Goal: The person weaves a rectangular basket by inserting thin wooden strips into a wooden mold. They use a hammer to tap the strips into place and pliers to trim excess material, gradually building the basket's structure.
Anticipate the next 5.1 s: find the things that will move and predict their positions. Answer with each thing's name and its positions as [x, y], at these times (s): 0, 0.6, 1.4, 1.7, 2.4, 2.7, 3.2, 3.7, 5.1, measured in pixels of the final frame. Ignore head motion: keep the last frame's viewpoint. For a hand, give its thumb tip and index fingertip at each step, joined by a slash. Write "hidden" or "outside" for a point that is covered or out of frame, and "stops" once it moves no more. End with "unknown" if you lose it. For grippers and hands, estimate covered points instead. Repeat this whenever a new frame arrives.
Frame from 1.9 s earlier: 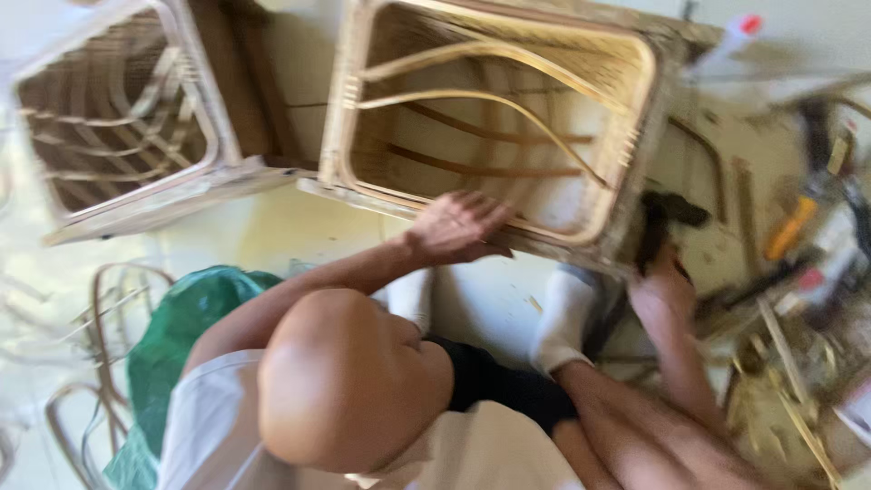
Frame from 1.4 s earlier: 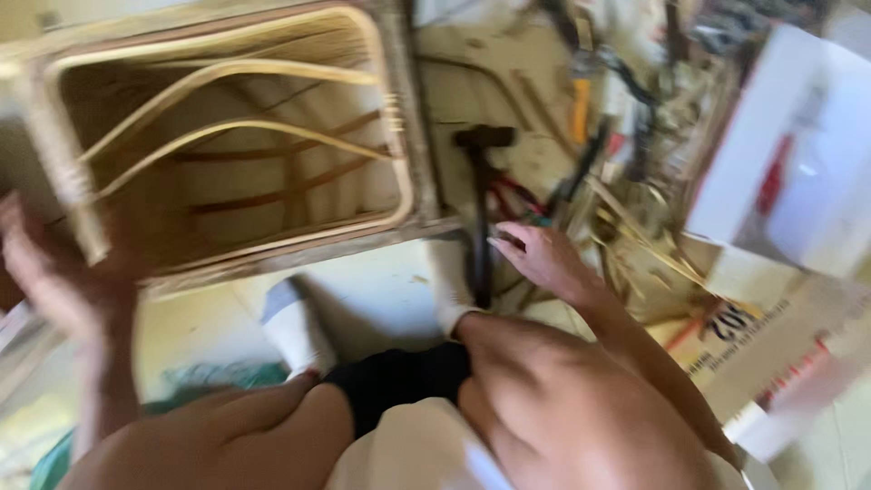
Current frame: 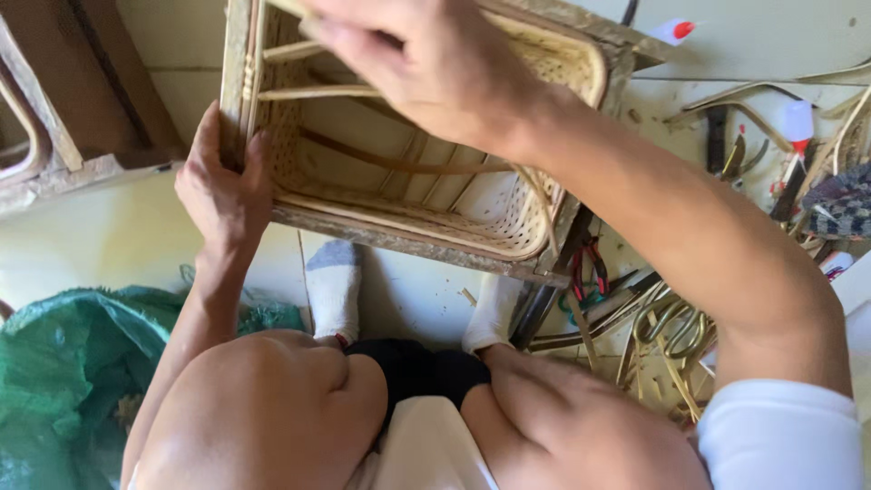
wooden mold with woven basket: [422, 136] [437, 140] [466, 122] [451, 123] [436, 130] [420, 133] [444, 161] [438, 152] [432, 118]
long bamboo strip: [435, 75] [400, 120] [431, 114] [418, 120] [458, 138] stops
left hand: [260, 137]/[215, 104] [260, 133]/[211, 100] [264, 151]/[267, 123] [261, 155]/[216, 98] [543, 65]/outside [532, 52]/outside [517, 67]/outside [516, 78]/outside [470, 52]/outside
right hand: [330, 47]/[311, 34] [271, 110]/[237, 83] [313, 141]/[297, 121] [335, 114]/[300, 83] [663, 91]/[690, 69] [591, 67]/[610, 21] [565, 69]/[575, 13] [559, 61]/[570, 6] [695, 263]/[688, 282]

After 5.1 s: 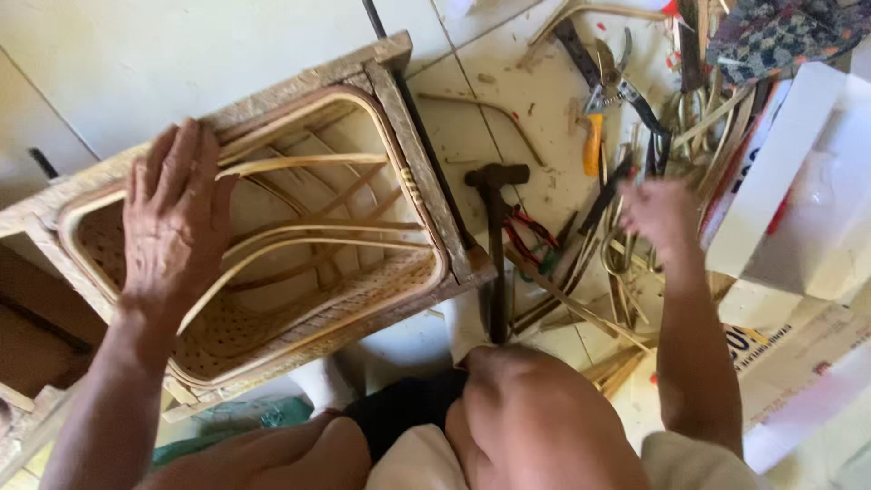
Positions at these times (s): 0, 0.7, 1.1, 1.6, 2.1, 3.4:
wooden mold with woven basket: [259, 231] [294, 241] [292, 246] [311, 248] [304, 248] [299, 251]
ball-peen hammer: [497, 218] [497, 218] [497, 218] [497, 218] [497, 218] [522, 241]
dark-bladed knife: [603, 201] [539, 153] [275, 127] [301, 85] hidden [562, 173]
left hand: [233, 177]/[208, 128] [255, 171]/[212, 145] [269, 172]/[220, 147] [278, 190]/[206, 140] [258, 170]/[188, 141] [300, 126]/[274, 105]
right hand: [625, 190]/[629, 211] [545, 178]/[550, 163] [294, 129]/[306, 119] [307, 82]/[329, 65] [378, 79]/[374, 59] [539, 240]/[544, 225]

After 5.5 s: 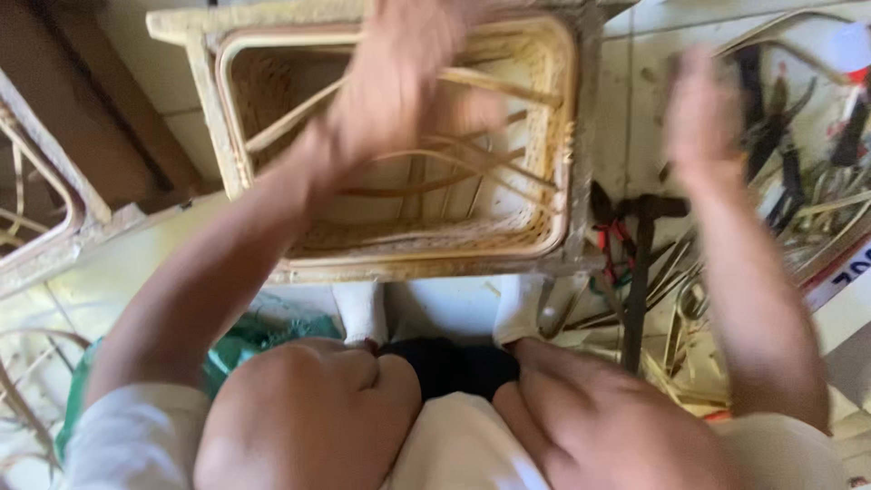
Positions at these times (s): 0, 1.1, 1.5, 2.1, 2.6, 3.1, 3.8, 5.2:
wooden mold with woven basket: hidden [395, 136] [412, 130] [405, 120] [407, 127] [409, 103] [429, 132] [418, 140]
short bamboo strip: hidden [553, 174] [549, 122] [570, 129] [574, 111] stops
right hand: [699, 62]/[693, 71] [553, 52]/[561, 14] [535, 55]/[538, 26] [516, 59]/[514, 37] [761, 48]/[755, 19] [580, 336]/[560, 290] [490, 83]/[482, 38] [482, 57]/[488, 45]

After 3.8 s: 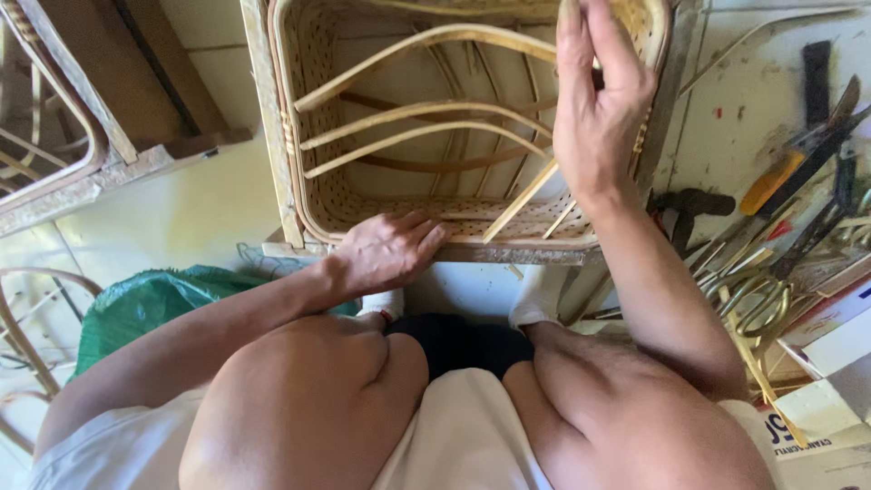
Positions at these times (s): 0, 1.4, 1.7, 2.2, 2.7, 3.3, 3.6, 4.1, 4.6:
wooden mold with woven basket: [470, 116] [457, 123] [466, 103] [469, 114] [481, 106] [482, 115] [446, 115] [444, 84] [462, 95]
short bamboo strip: [572, 136] [557, 135] [583, 97] stops
short bamboo strip: hidden hidden hidden hidden [497, 86] [508, 122] [518, 129] [503, 122] [503, 122]
left hand: [427, 246]/[431, 234] [486, 25]/outside [421, 231]/[444, 173] [417, 257]/[426, 225] [418, 251]/[429, 218] [438, 26]/outside outside [391, 244]/[401, 200] [408, 243]/[412, 207]
right hand: [565, 68]/[560, 20] [539, 42]/[545, 30] [639, 261]/[632, 229] [555, 425]/[526, 358] [481, 39]/outside [470, 57]/[475, 18] [472, 57]/[466, 40] [735, 241]/[734, 261] [850, 235]/outside

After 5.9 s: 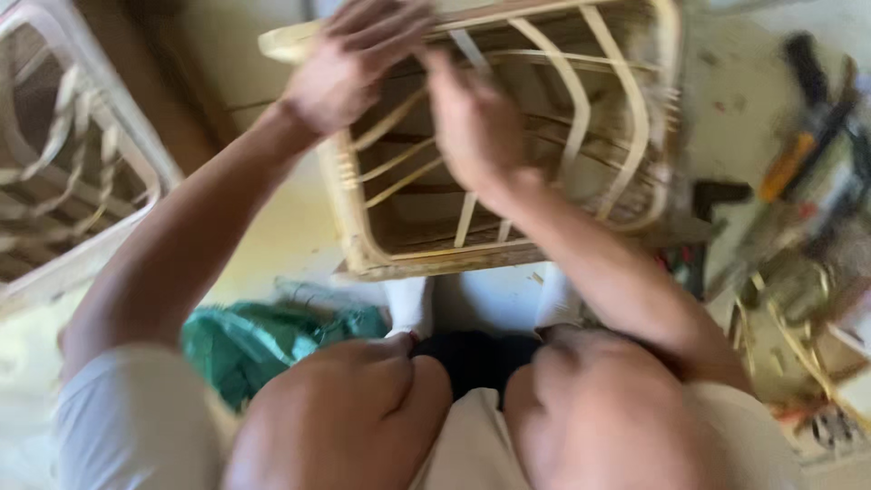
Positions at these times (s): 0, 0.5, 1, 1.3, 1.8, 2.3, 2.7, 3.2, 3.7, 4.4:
wooden mold with woven basket: [504, 129] [513, 107] [470, 122] [466, 123] [462, 112] [507, 141] [532, 129] [504, 123] [485, 123] [447, 123]
ball-peen hammer: [701, 229] [701, 229] [691, 219] [732, 232] [732, 232] [732, 232] [732, 232] [732, 232] [732, 232] [706, 188]
short pale bamboo strip: [506, 122] [461, 113] stops
short bamboo strip: hidden hidden hidden hidden outside [527, 172] [468, 145] [431, 147] [402, 143] [393, 138]
left hand: [385, 52]/[424, 20] [366, 166]/[379, 114] [377, 262]/[371, 228] [374, 265]/[368, 224] [384, 251]/[381, 216] [425, 271]/[414, 236] [426, 275]/[422, 243] [345, 51]/[371, 21] [328, 75]/[354, 43] [382, 264]/[401, 241]
right hand: [440, 78]/[430, 48] [616, 160]/[610, 135] [672, 294]/[685, 279] [621, 325]/[622, 309] [860, 252]/[862, 239] [526, 60]/[505, 70] [446, 61]/[434, 28] [392, 77]/[388, 49] [382, 107]/[399, 64] [698, 212]/[716, 197]

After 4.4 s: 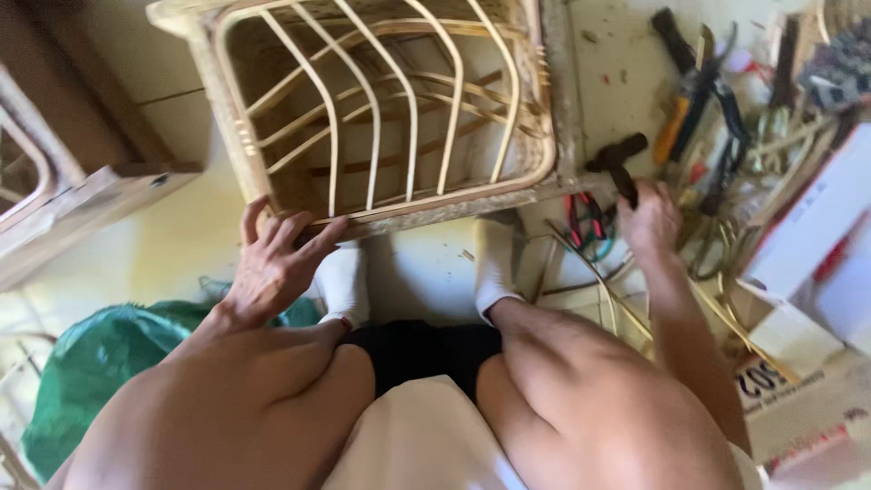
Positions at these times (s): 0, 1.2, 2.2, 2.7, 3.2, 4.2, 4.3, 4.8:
wooden mold with woven basket: [388, 102] [424, 107] [424, 88] [417, 86] [390, 109] [390, 109] [390, 109] [386, 47]
ball-peen hammer: [623, 177] [465, 256] [305, 235] [238, 161] outside outside outside outside
left hand: [325, 249]/[344, 222] [263, 218]/[253, 185] [258, 215]/[282, 210] [260, 216]/[283, 212] [199, 116]/[193, 103] [220, 76]/[163, 21] [294, 182]/[209, 112] [227, 7]/outside
right hand: [619, 201]/[633, 187] [499, 271]/[482, 235] [345, 235]/[351, 214] [295, 178]/[284, 143] outside outside outside outside

